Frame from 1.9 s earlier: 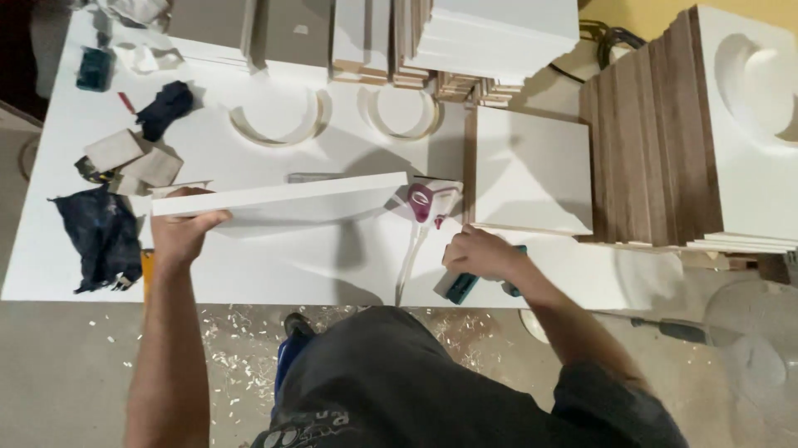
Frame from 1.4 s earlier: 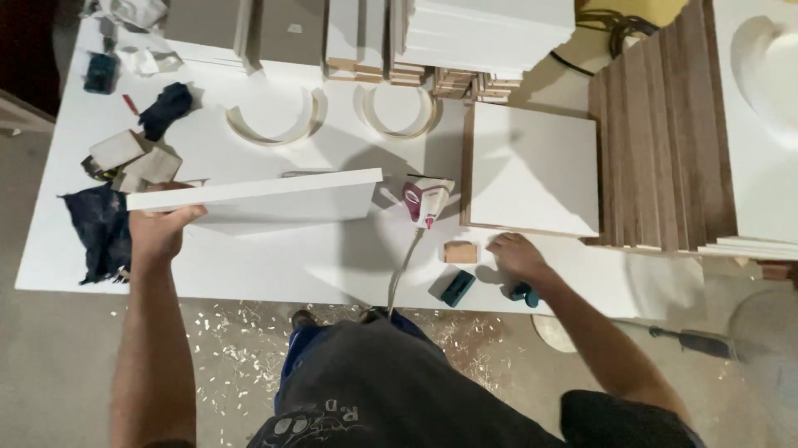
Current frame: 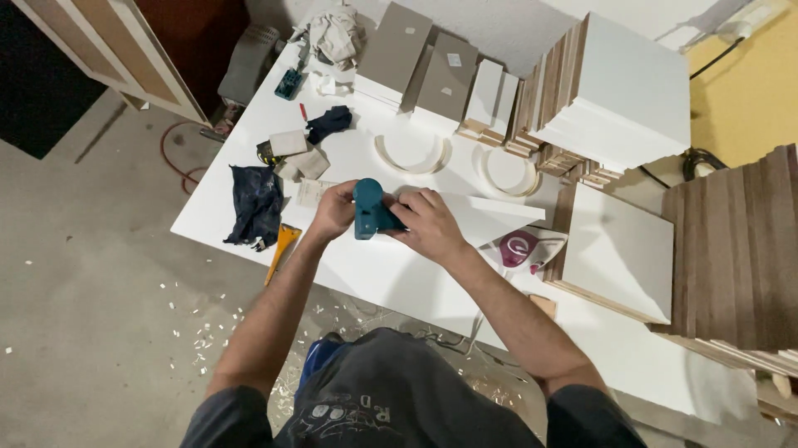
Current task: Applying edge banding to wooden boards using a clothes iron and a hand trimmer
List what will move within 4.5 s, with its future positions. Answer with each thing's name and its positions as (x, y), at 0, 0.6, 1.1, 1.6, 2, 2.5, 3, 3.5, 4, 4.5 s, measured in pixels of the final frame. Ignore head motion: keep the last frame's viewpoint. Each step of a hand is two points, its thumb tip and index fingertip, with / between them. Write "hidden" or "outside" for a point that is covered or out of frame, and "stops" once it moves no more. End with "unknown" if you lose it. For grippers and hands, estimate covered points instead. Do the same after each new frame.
white wooden board: (471, 221) (471, 220) (475, 212) (474, 209) (472, 214) (442, 212) (452, 216) (464, 216) stops
large teal end cutter: (373, 210) (373, 184) (372, 181) (371, 177) (292, 255) (358, 171) (528, 179) (537, 199) (536, 200) (553, 211)
left hand: (375, 203)/(373, 190) (376, 206)/(375, 193) (354, 154)/(359, 176) (376, 180)/(361, 188) (272, 265)/(279, 245) (350, 131)/(373, 138) (563, 157)/(534, 161) (572, 189)/(539, 184) (542, 186)/(521, 188) (555, 202)/(545, 193)
right hand: (378, 223)/(391, 207) (385, 204)/(391, 178) (386, 208)/(397, 184) (378, 211)/(394, 181) (392, 217)/(397, 180) (511, 224)/(519, 202) (500, 225)/(505, 220) (505, 225)/(511, 223) (501, 223)/(510, 228) (505, 229)/(512, 236)

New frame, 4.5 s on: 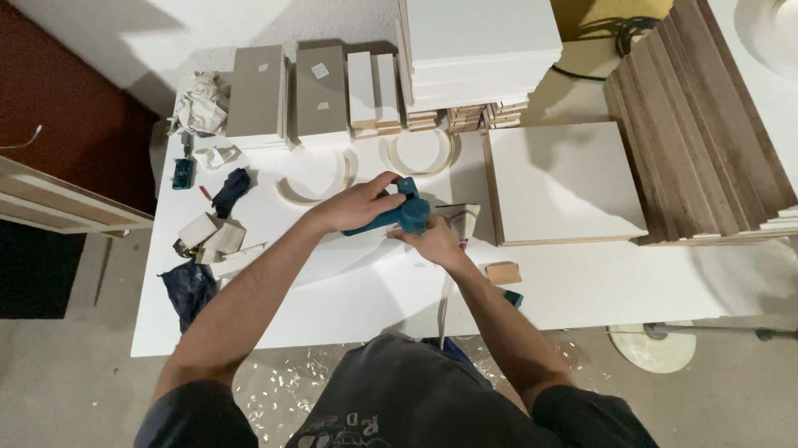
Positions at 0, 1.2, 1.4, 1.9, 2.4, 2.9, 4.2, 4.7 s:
white wooden board: (337, 249) (285, 256) (285, 255) (287, 257) (295, 250) (331, 246) (343, 332) (355, 293)
large teal end cutter: (397, 213) (400, 208) (403, 208) (421, 209) (589, 297) (591, 290) stops
left hand: (401, 199)/(403, 187) (385, 229)/(372, 209) (385, 231)/(376, 208) (393, 247)/(371, 177) (378, 231)/(375, 193) (323, 247)/(315, 212) (306, 378)/(313, 368) (320, 340)/(327, 326)
right hand: (390, 236)/(404, 238) (406, 196)/(409, 188) (403, 208)/(405, 192) (430, 203)/(438, 186) (602, 296)/(609, 301) (529, 286)/(531, 273) (379, 383)/(384, 375) (396, 353)/(393, 362)

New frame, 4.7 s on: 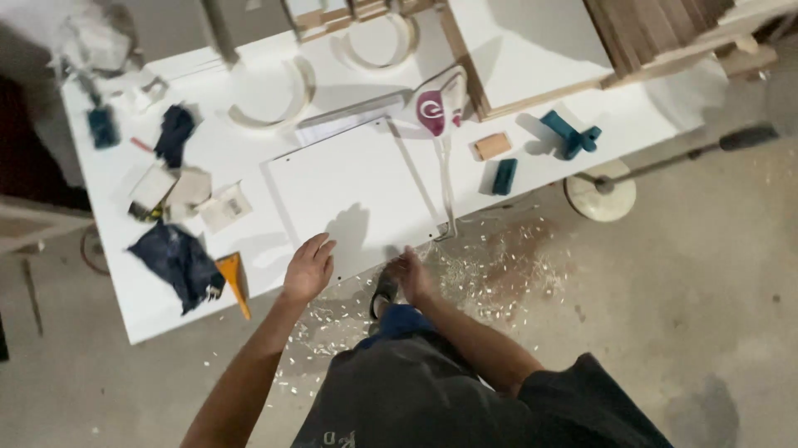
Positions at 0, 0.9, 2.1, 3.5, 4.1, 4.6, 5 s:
small teal edge trimmer: (504, 177) (394, 303) (314, 304) (508, 167) (522, 233) (507, 184) (509, 173)
left hand: (331, 257)/(334, 241) (388, 245)/(396, 210) (380, 252)/(391, 219) (379, 244)/(393, 230) stops
right hand: (408, 248)/(407, 257) (401, 298)/(411, 290) (322, 297)/(336, 294) (509, 171)/(514, 165) (489, 234)/(540, 222) (504, 189)/(515, 186) (482, 152)/(487, 133)

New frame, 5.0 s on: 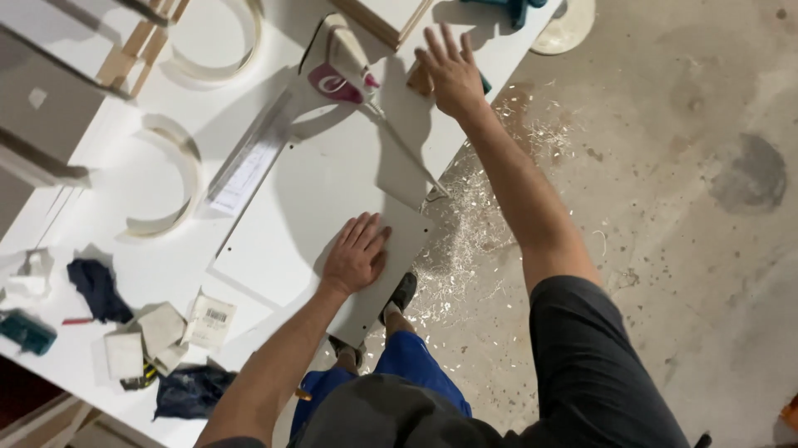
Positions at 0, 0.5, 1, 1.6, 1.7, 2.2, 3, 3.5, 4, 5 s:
small wooden block: (420, 77) (445, 222) (398, 368) (298, 427) (297, 438) outside (310, 422) (394, 368) (365, 348) (366, 326)
sandpaper piece with barcode: (209, 320) (209, 320) (213, 308) (276, 432) (277, 443) outside (300, 425) (395, 359) (358, 348) (360, 326)
left hand: (387, 252)/(390, 226) (387, 249)/(389, 227) (209, 305)/(191, 292) outside/(280, 411) outside/(284, 422) outside/(293, 441) (314, 432)/(310, 426) (345, 335)/(340, 307) (380, 267)/(373, 231) (381, 264)/(379, 233)
right hand: (429, 72)/(421, 44) (435, 234)/(441, 215) (392, 380)/(396, 362) (288, 436)/(294, 431) (290, 444)/(292, 442) outside (306, 430)/(300, 427) (388, 361)/(392, 354) (357, 349)/(368, 340) (368, 310)/(378, 300)

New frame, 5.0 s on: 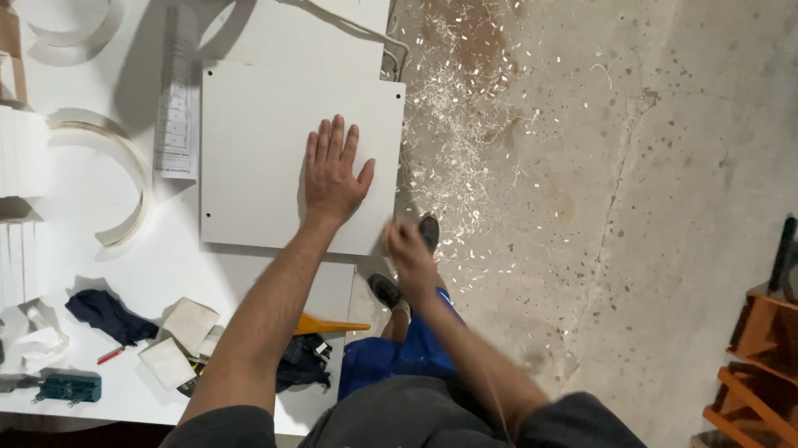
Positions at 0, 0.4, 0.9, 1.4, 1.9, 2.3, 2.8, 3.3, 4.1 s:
small wooden block: (393, 236) (401, 131) (398, 150) (397, 170) (392, 187) (302, 86) (312, 94) stops
sandpaper piece with barcode: (387, 239) hidden hidden hidden hidden (295, 76) (344, 94) stops
yellow scraper: (324, 325) (324, 325) (324, 325) (324, 325) (324, 325) (324, 325) (318, 325) (376, 292) (378, 266)
left hand: (375, 162)/(357, 129) (375, 162)/(357, 129) (372, 161)/(357, 129) (371, 161)/(357, 130) (363, 157)/(355, 131) (343, 154)/(337, 133) (344, 158)/(340, 137) stops
right hand: (386, 219)/(392, 203) (397, 168)/(393, 152) (402, 154)/(399, 151) (391, 186)/(395, 167) (410, 194)/(399, 178) (301, 105)/(297, 92) (316, 348)/(312, 318) (372, 303)/(367, 300) (376, 268)/(371, 274)

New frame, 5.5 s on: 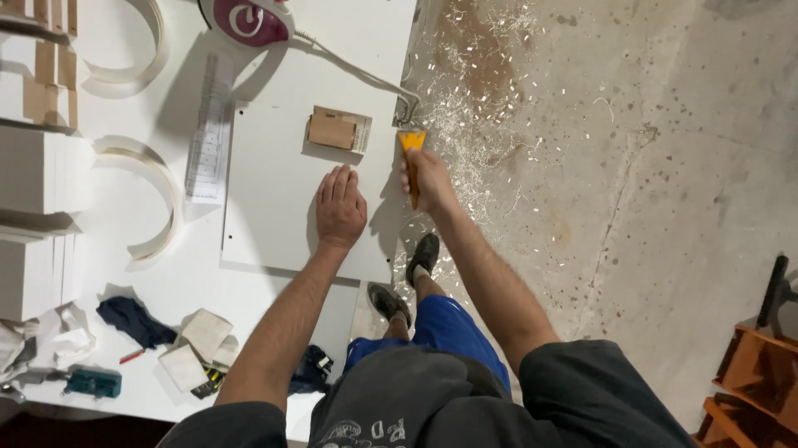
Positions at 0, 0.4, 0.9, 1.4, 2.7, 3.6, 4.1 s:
small wooden block: (332, 131) (332, 131) (332, 131) (332, 131) (425, 256) (408, 176) (405, 191)
sandpaper piece with barcode: (359, 133) (359, 133) (359, 133) (359, 133) (422, 243) (403, 172) (401, 187)
yellow scraper: (411, 152) (452, 207) (457, 289) (306, 316) (333, 314) stops
left hand: (356, 187)/(354, 171) (357, 186)/(356, 173) (467, 268)/(459, 266) (264, 282)/(256, 294) (367, 186)/(357, 168) stops
right hand: (415, 146)/(408, 154) (450, 215)/(450, 208) (457, 299)/(459, 282) (320, 314)/(317, 308) (421, 263)/(430, 252) (404, 197)/(408, 183) (398, 215)/(405, 201)

